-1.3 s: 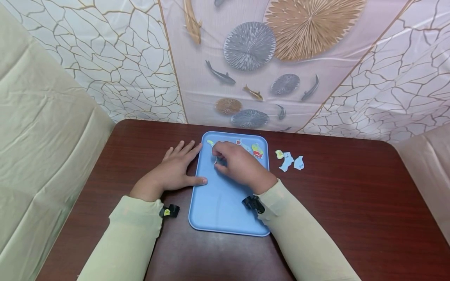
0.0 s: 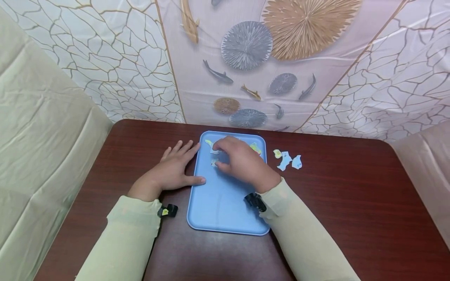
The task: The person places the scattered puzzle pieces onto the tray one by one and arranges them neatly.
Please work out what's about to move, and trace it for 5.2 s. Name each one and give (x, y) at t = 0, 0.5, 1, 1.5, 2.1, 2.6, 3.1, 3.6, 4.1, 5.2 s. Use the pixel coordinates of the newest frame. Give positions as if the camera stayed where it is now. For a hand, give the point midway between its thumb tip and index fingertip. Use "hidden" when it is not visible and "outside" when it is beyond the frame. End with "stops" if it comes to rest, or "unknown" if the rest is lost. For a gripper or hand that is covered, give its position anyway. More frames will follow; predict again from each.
tapered light blue puzzle piece: (297, 162) (297, 162) (297, 162) (297, 162) (297, 162) (296, 162) (296, 162) (297, 161) (294, 155) (268, 155)
right hand: (219, 156) (232, 146) (264, 138) (290, 142) (302, 155) (301, 161) (300, 165) (302, 163) (300, 157) (273, 155)

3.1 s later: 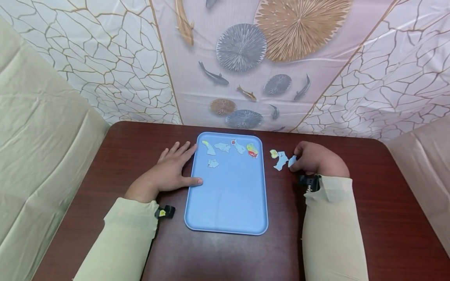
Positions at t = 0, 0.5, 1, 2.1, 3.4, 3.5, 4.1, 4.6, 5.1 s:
tapered light blue puzzle piece: (292, 162) (293, 161) (290, 155) (264, 155) (233, 159) (231, 160) (225, 162) stops
right hand: (296, 164) (298, 163) (296, 157) (269, 155) (237, 158) (235, 159) (230, 162) stops

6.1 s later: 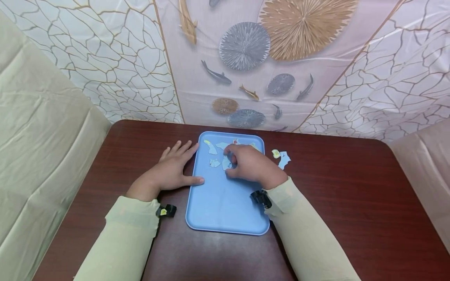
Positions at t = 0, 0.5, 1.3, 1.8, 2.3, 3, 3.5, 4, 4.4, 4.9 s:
long light blue puzzle piece: (284, 160) (284, 160) (284, 160) (284, 160) (284, 160) (283, 159) (284, 158) (282, 155) (273, 155) (260, 155)
right hand: (230, 163) (235, 160) (263, 151) (282, 151) (286, 158) (285, 160) (286, 158) (284, 156) (276, 156) (263, 156)

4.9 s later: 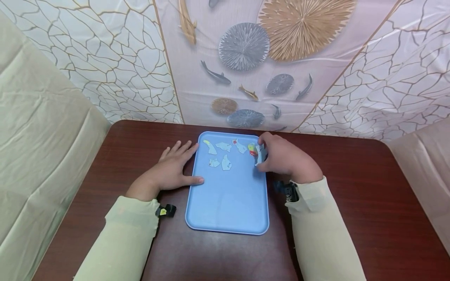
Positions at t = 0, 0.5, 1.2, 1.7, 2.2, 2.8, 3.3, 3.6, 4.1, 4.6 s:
long light blue puzzle piece: (259, 155) (245, 153) (237, 160) stops
right hand: (262, 156) (248, 154) (239, 160) (239, 161) (239, 162) (239, 162) (246, 157) (255, 151) (275, 147) (279, 152)

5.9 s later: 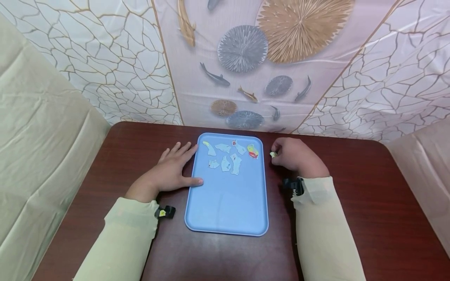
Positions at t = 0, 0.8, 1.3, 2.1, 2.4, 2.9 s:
small yellow puzzle piece: (273, 155) (264, 156) (257, 158) (248, 163) stops
right hand: (278, 157) (269, 157) (263, 160) (255, 164) stops

